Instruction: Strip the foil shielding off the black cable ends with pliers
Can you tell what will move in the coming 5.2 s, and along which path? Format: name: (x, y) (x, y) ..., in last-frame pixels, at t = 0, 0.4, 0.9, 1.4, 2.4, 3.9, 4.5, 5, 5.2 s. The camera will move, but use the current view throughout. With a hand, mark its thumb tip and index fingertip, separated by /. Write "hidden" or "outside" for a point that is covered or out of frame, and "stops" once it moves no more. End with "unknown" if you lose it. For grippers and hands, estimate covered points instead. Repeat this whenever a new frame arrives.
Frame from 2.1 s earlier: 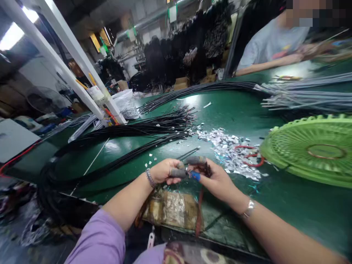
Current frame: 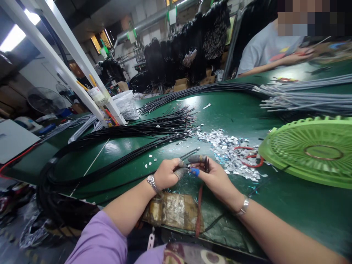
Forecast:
small cutting pliers with red strap: (207, 165) (207, 162) (204, 169) (205, 168) (196, 184) (172, 253) (164, 255) stops
black cable strands: (186, 168) (184, 162) (187, 168) (187, 172) (140, 211) outside (150, 261) (154, 262) (154, 263)
left hand: (188, 170)/(184, 172) (186, 159)/(179, 164) (193, 169)/(183, 169) (190, 175)/(183, 178) (137, 220)/(138, 213) outside outside/(155, 260) outside outside
right hand: (188, 168)/(191, 162) (194, 167)/(196, 165) (191, 167)/(193, 171) (192, 174)/(195, 173) (186, 193)/(193, 193) (160, 250)/outside (152, 237)/(160, 261) (152, 233)/(155, 251) (154, 229)/(157, 255)

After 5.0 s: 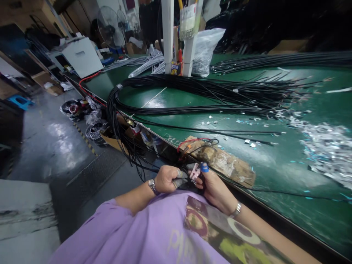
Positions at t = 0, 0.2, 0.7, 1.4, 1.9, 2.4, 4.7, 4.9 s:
small cutting pliers with red strap: (202, 176) (204, 177) (206, 179) (206, 177) (206, 170) (205, 173) hidden (248, 139)
black cable strands: (188, 178) (188, 178) (185, 183) (185, 187) (185, 177) (186, 177) (190, 114) (191, 114)
left hand: (186, 180)/(184, 183) (186, 180)/(185, 183) (185, 190)/(180, 187) (183, 190)/(179, 189) (183, 178)/(181, 177) (185, 180)/(184, 180) (186, 116)/(186, 111) (187, 116)/(187, 112)
right hand: (200, 161)/(191, 173) (204, 160)/(193, 176) (204, 166)/(194, 180) (194, 174)/(198, 183) (198, 167)/(198, 176) (200, 166)/(198, 177) unknown

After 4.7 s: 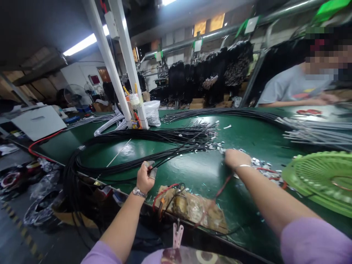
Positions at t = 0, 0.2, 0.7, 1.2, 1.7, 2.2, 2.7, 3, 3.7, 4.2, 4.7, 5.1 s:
small cutting pliers with red strap: hidden (206, 177) (233, 162) (247, 168) (236, 172) (242, 170) (245, 171) (244, 173) (242, 173) (250, 175) (250, 174) (243, 173)
black cable strands: hidden hidden (190, 161) (226, 166) (223, 171) (227, 169) (227, 170) stops
left hand: (154, 168)/(153, 163) (155, 168)/(154, 164) (174, 166)/(174, 158) (220, 169)/(216, 175) (227, 175)/(218, 180) (232, 173)/(220, 175) (233, 177)/(222, 175) (228, 173)/(220, 175) (227, 179)/(220, 181) (238, 174)/(220, 175) (237, 177)/(222, 177) (226, 176)/(222, 177)

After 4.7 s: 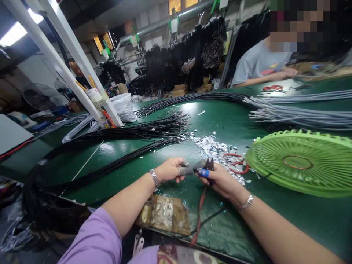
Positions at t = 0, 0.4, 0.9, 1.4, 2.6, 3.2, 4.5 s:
small cutting pliers with red strap: (210, 166) (205, 166) (210, 166) (206, 166) (202, 163) (198, 165) (197, 169)
black cable strands: (188, 167) (188, 167) (189, 164) (188, 164) (185, 160) stops
left hand: (198, 172)/(188, 172) (191, 171)/(188, 171) (189, 166)/(187, 166) (187, 164)/(186, 167) (183, 163)/(183, 165) (186, 165)/(184, 167) (184, 164)/(184, 164)
right hand: (195, 172)/(198, 173) (198, 173)/(200, 173) (193, 166)/(199, 170) (194, 165)/(195, 171) (197, 163)/(194, 164) (196, 167)/(192, 167) (187, 171)/(193, 174)

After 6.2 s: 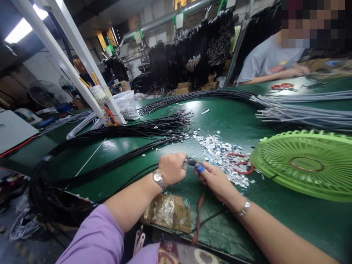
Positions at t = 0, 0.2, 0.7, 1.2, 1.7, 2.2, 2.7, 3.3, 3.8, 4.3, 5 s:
small cutting pliers with red strap: (199, 165) (200, 166) (201, 165) (207, 167) (211, 164) (204, 167) (207, 168) (208, 162) (209, 166) (206, 163) (206, 162)
black cable strands: (188, 160) (188, 160) (187, 161) (190, 167) (191, 166) (190, 172) (192, 166) stops
left hand: (182, 166)/(183, 161) (182, 166)/(183, 161) (190, 159)/(184, 163) (194, 170)/(186, 172) (195, 169)/(186, 170) (194, 179)/(186, 178) (197, 168)/(188, 169) (185, 170)/(186, 170) (189, 169)/(186, 171) (199, 171)/(189, 170) (200, 172)/(189, 169)
right hand: (193, 163)/(196, 173) (192, 163)/(197, 174) (193, 164)/(200, 176) (193, 167)/(200, 172) (196, 168)/(200, 167) (199, 178)/(199, 175) (198, 168)/(196, 160) (198, 166)/(203, 165) (198, 168)/(194, 166) (195, 170)/(198, 167) (196, 168)/(197, 161)

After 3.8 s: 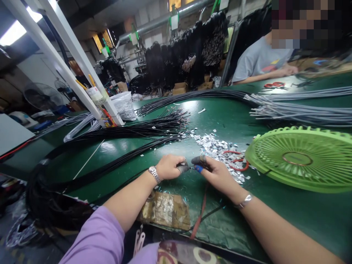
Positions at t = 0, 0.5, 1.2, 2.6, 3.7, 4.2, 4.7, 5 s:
small cutting pliers with red strap: (206, 164) (203, 161) (203, 160) (198, 162) (205, 164) (206, 159) (205, 160) (202, 159)
left hand: (187, 168)/(184, 170) (197, 169)/(187, 169) (197, 170)/(187, 168) (189, 157)/(185, 165) (193, 165)/(187, 171) (187, 164)/(185, 168) (188, 163)/(185, 168) (185, 163)/(183, 166)
right hand: (195, 167)/(192, 165) (192, 168)/(196, 166) (194, 166)/(195, 160) (194, 162)/(192, 167) (193, 164)/(195, 168) (195, 160)/(196, 164) (195, 160)/(195, 163) (198, 156)/(193, 164)

